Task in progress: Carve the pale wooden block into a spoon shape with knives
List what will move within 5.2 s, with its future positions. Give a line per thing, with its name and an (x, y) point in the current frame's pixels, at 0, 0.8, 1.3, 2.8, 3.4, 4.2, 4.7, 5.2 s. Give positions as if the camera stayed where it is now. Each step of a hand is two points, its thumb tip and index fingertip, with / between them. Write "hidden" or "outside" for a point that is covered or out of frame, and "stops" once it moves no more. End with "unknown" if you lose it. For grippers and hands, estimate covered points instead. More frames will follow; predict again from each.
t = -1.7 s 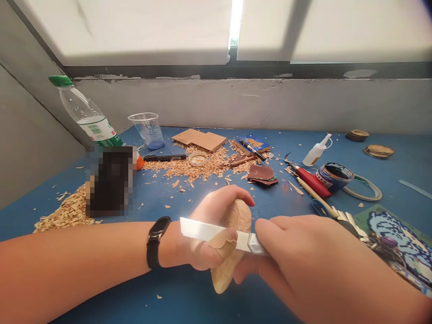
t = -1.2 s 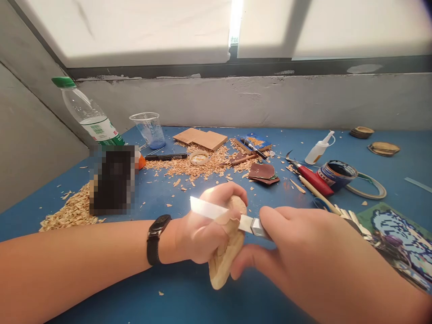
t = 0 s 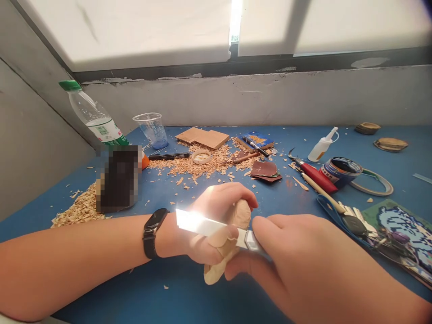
pale wooden block: (228, 245) (224, 243) (235, 242) (226, 237) (236, 245) (233, 241) (228, 232) (226, 234)
red snap-off utility knife: (250, 240) (247, 231) hidden (250, 225) (260, 235) (262, 226) (258, 220) (247, 222)
left hand: (250, 244)/(258, 212) (242, 222)/(249, 207) (254, 234)/(252, 204) (242, 209)/(247, 201) (253, 249)/(262, 200) (250, 227)/(254, 205) (246, 204)/(249, 200) (242, 218)/(258, 196)
right hand: (234, 250)/(255, 255) (230, 246)/(263, 245) unknown

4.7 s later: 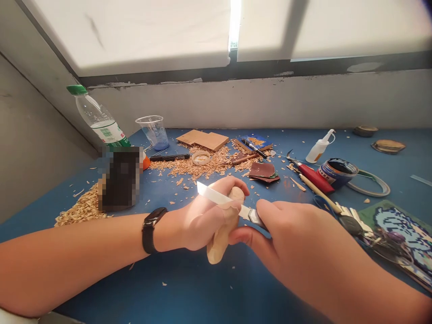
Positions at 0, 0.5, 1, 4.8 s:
pale wooden block: (225, 229) (222, 229) (228, 235) (237, 235)
red snap-off utility knife: (254, 217) (244, 219) (250, 236) (264, 221)
left hand: (242, 200)/(246, 199) (236, 213)/(254, 194) (248, 247)/(258, 208) (243, 202)/(255, 197)
right hand: (237, 225)/(269, 236) (234, 231)/(245, 239) (240, 236)/(248, 246) (256, 227)/(281, 241)

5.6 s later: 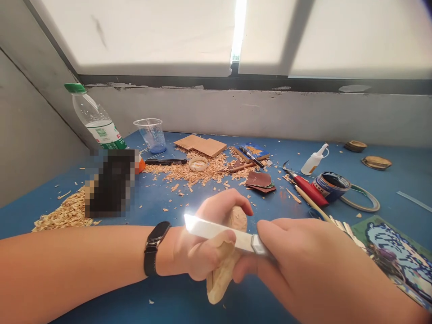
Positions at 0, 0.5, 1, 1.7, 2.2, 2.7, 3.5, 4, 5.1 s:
pale wooden block: (229, 253) (225, 255) (223, 255) (217, 257) hidden hidden (227, 222) (232, 218) (229, 231)
red snap-off utility knife: (257, 245) (254, 245) (250, 245) (244, 242) (245, 235) (244, 235) (245, 236) (242, 234) (257, 229)

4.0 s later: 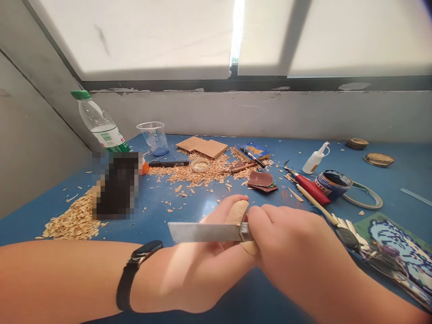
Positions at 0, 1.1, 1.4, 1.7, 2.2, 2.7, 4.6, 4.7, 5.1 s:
pale wooden block: (236, 217) (233, 229) (250, 227) (243, 231) (237, 215) (239, 209) (248, 193) stops
red snap-off utility knife: (246, 232) (260, 227) (258, 245) (262, 223) (273, 204) (272, 200) (221, 259) (292, 196) (277, 182)
left hand: (248, 254)/(262, 262) (263, 240)/(251, 211) (271, 265)/(268, 290) (276, 241)/(266, 216) (245, 202)/(237, 183) (243, 192)/(238, 190) (243, 189)/(234, 173) stops
right hand: (269, 233)/(261, 244) (290, 243)/(276, 257) (287, 258)/(280, 272) (295, 245)/(280, 253) (253, 217)/(271, 224) (259, 209)/(259, 212) (279, 256)/(253, 242) (285, 218)/(267, 189) (269, 195)/(259, 169)

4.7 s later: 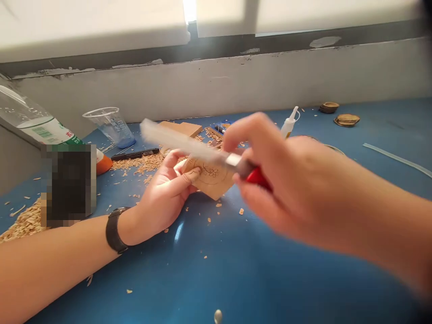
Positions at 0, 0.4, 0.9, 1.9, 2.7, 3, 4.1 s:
pale wooden block: (211, 176) (210, 174) (207, 176) (210, 176) (204, 176) (206, 182) (205, 200)
red snap-off utility knife: (242, 166) (236, 155) (241, 155) (260, 140) (235, 157) (243, 160) hidden
left hand: (201, 169)/(194, 154) (201, 170)/(196, 156) (206, 176)/(195, 159) (200, 174)/(196, 157) (195, 167)/(197, 156) (194, 170)/(194, 155) (218, 207)/(210, 170)
right hand: (237, 190)/(215, 162) (229, 170)/(217, 144) (233, 167)/(226, 159) (243, 134)/(252, 136) (232, 165)/(243, 168) (250, 165)/(247, 167) unknown

